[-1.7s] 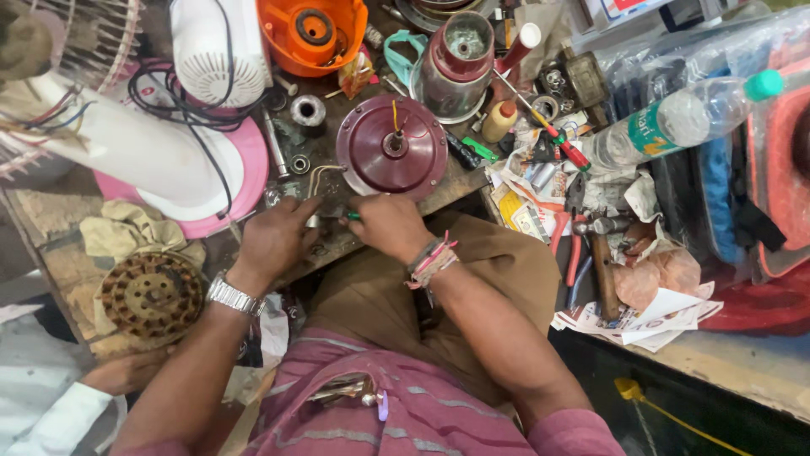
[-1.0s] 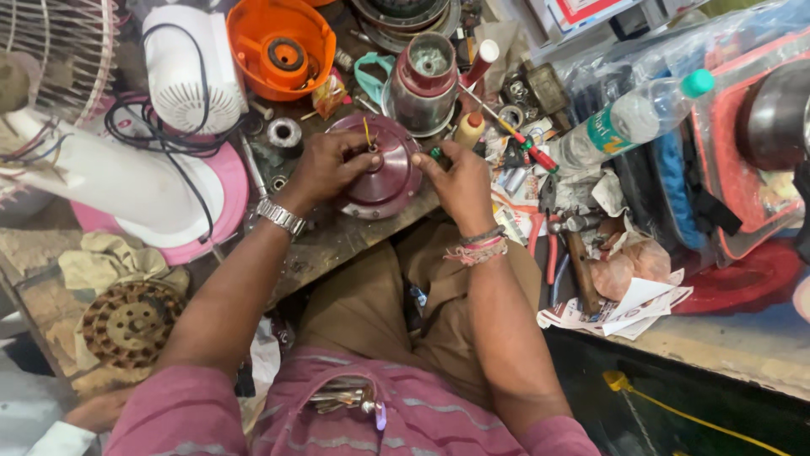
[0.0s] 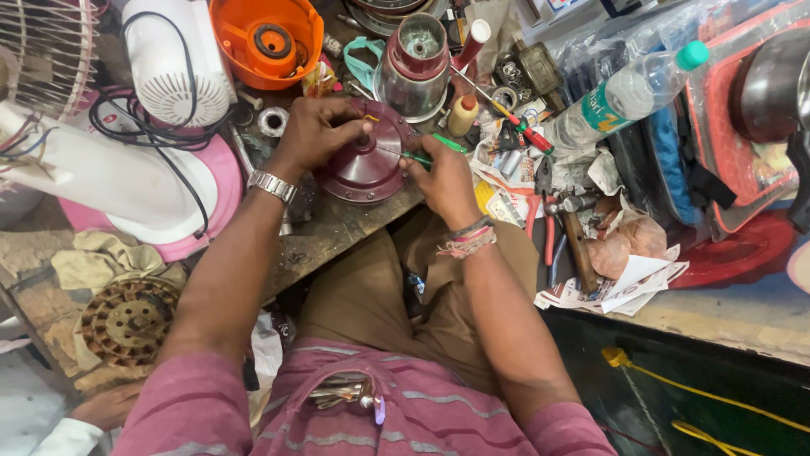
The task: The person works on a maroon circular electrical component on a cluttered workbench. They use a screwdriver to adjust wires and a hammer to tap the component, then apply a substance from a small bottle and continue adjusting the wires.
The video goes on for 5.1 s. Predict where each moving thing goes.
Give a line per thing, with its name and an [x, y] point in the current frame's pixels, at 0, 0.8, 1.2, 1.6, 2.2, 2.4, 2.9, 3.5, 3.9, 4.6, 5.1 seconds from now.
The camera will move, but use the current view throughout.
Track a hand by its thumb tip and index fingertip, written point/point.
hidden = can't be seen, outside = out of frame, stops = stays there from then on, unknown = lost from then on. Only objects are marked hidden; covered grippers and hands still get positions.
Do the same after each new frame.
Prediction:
small green-handled screwdriver: [416, 158] [381, 151] [377, 150] [384, 150] [379, 153] [378, 151] [377, 152] [375, 153] [376, 149] [374, 161] [377, 158]
right hand: [400, 161]/[408, 145] [381, 161]/[388, 154] [379, 159]/[385, 151] [385, 156]/[385, 144] [378, 168]/[376, 152] [393, 168]/[384, 148] [399, 164]/[385, 146] [377, 164]/[382, 160] [385, 161]/[376, 143] [378, 174]/[376, 171] [375, 170]/[375, 164]

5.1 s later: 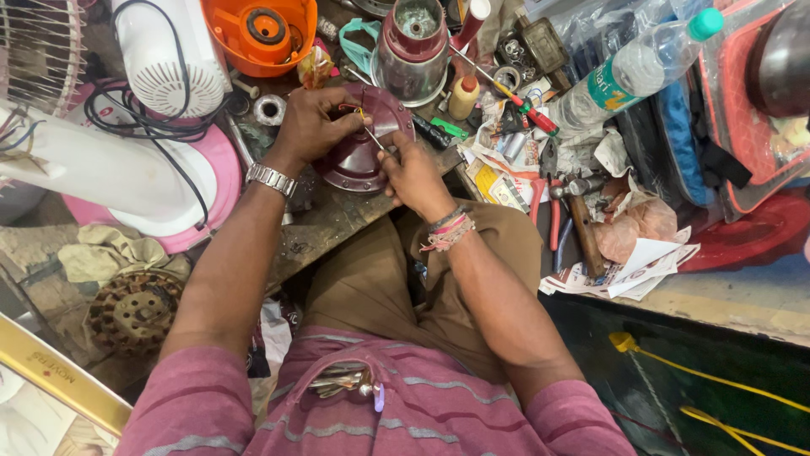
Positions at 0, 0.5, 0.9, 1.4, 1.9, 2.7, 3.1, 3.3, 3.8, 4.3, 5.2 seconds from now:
small green-handled screwdriver: [378, 144] [376, 147] [367, 148] [368, 151] [370, 165] [373, 162] [415, 142] [438, 132] [438, 139] [401, 143] [378, 154]
left hand: [365, 119]/[355, 111] [367, 120]/[354, 110] [370, 116]/[345, 113] [373, 111]/[354, 110] [377, 117]/[353, 121] [372, 135]/[356, 121] [387, 151]/[358, 139] [382, 143]/[352, 131] [381, 143]/[360, 143] [378, 149]/[358, 139] [372, 135]/[364, 120]
right hand: [377, 156]/[376, 150] [370, 155]/[371, 145] [359, 156]/[362, 148] [363, 152]/[361, 145] [370, 152]/[366, 147] [366, 168]/[369, 165] [456, 161]/[451, 143] [436, 145]/[441, 130] [435, 150]/[441, 136] [403, 155]/[403, 139] [387, 163]/[381, 149]

